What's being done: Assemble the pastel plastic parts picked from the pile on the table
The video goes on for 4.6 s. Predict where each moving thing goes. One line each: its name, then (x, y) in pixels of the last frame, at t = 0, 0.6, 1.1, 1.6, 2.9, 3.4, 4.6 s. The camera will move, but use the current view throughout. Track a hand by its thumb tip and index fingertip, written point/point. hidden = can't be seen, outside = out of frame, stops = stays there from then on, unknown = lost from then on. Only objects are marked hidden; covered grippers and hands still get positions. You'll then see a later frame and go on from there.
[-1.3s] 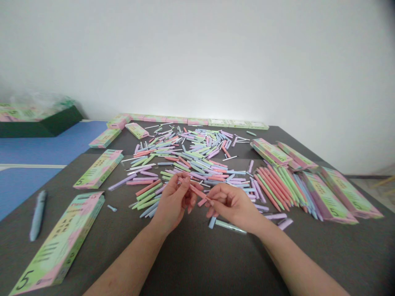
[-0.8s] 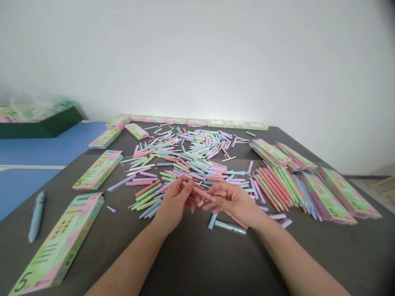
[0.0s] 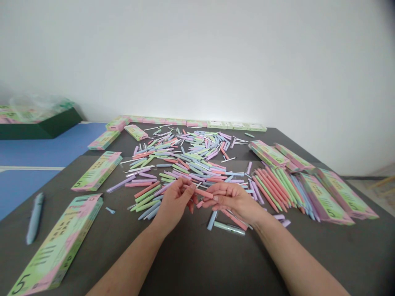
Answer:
pink pen body: (202, 192) (204, 195) (204, 194) (197, 187) (197, 186) (197, 189) (201, 189)
white pen refill: (228, 160) (228, 160) (228, 160) (226, 160) (209, 181) (209, 184) (213, 180)
left hand: (197, 185)/(195, 189) (201, 190)/(199, 195) (203, 191)/(200, 205) (194, 184)/(193, 198) (194, 184)/(194, 194) (197, 187)/(198, 195) (199, 190)/(202, 196)
right hand: (213, 199)/(207, 193) (213, 200)/(208, 195) (215, 186)/(212, 188) (228, 161)/(225, 162) (219, 183)/(207, 180) (212, 185)/(205, 182) (217, 176)/(218, 180)

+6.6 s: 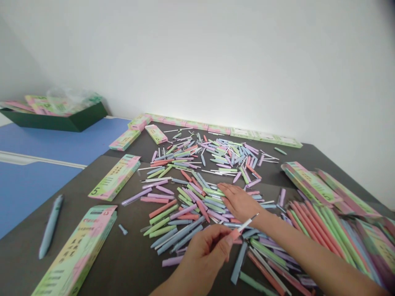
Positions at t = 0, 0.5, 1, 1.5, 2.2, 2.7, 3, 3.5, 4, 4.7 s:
left hand: (236, 235)/(241, 245) (237, 236)/(240, 247) (231, 235)/(236, 241) (230, 233)/(236, 240) (231, 234)/(235, 239) (234, 236)/(238, 241) (233, 237)/(237, 242) (234, 235)/(236, 241) (232, 234)/(235, 239) (236, 240)/(239, 236)
right hand: (223, 199)/(217, 186) (231, 183)/(226, 177) (174, 186)/(173, 183) (171, 185)/(171, 185) (194, 177)/(188, 176) (225, 177)/(223, 168) (222, 183)/(219, 173) (238, 167)/(235, 167) (236, 166)/(234, 166) (284, 223)/(272, 220)

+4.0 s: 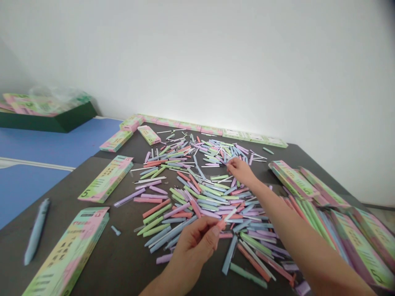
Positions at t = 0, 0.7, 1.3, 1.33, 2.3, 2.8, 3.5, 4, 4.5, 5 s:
pink pen body: (220, 224) (224, 228) (225, 230) (225, 230) (225, 232) (218, 223) (208, 212) (212, 214) (220, 225) (223, 226)
white pen refill: (230, 215) (236, 221) (237, 223) (237, 223) (236, 224) (228, 215) (216, 202) (222, 205) (232, 219) (235, 221)
pink pen front barrel: (183, 176) (183, 176) (183, 176) (183, 176) (183, 176) (183, 176) (180, 175) (214, 179) (270, 209) (269, 214)
left hand: (222, 227)/(225, 232) (226, 233)/(228, 230) (227, 234)/(229, 232) (227, 234)/(229, 232) (230, 238)/(230, 244) (223, 227)/(222, 232) (210, 215)/(213, 221) (214, 219)/(216, 222) (222, 230)/(223, 228) (223, 232)/(226, 228)
right hand: (228, 165)/(225, 166) (266, 214)/(257, 212) (263, 221)/(252, 220) (263, 221)/(251, 220) (249, 218)/(237, 215) (241, 208)/(232, 205) (178, 175)/(184, 178) (209, 182)/(210, 183) (274, 208)/(274, 198) (272, 216)/(275, 204)

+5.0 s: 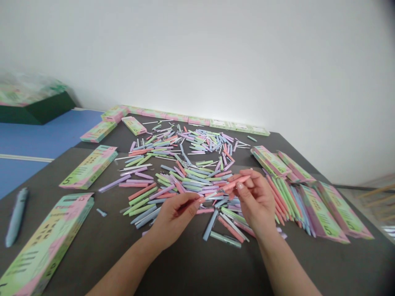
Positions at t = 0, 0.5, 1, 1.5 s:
pink pen front barrel: (236, 183) (218, 194) (219, 196) (217, 201)
right hand: (240, 185)/(242, 175) (220, 196)/(222, 190) (218, 199)/(220, 193) (215, 197)/(220, 205)

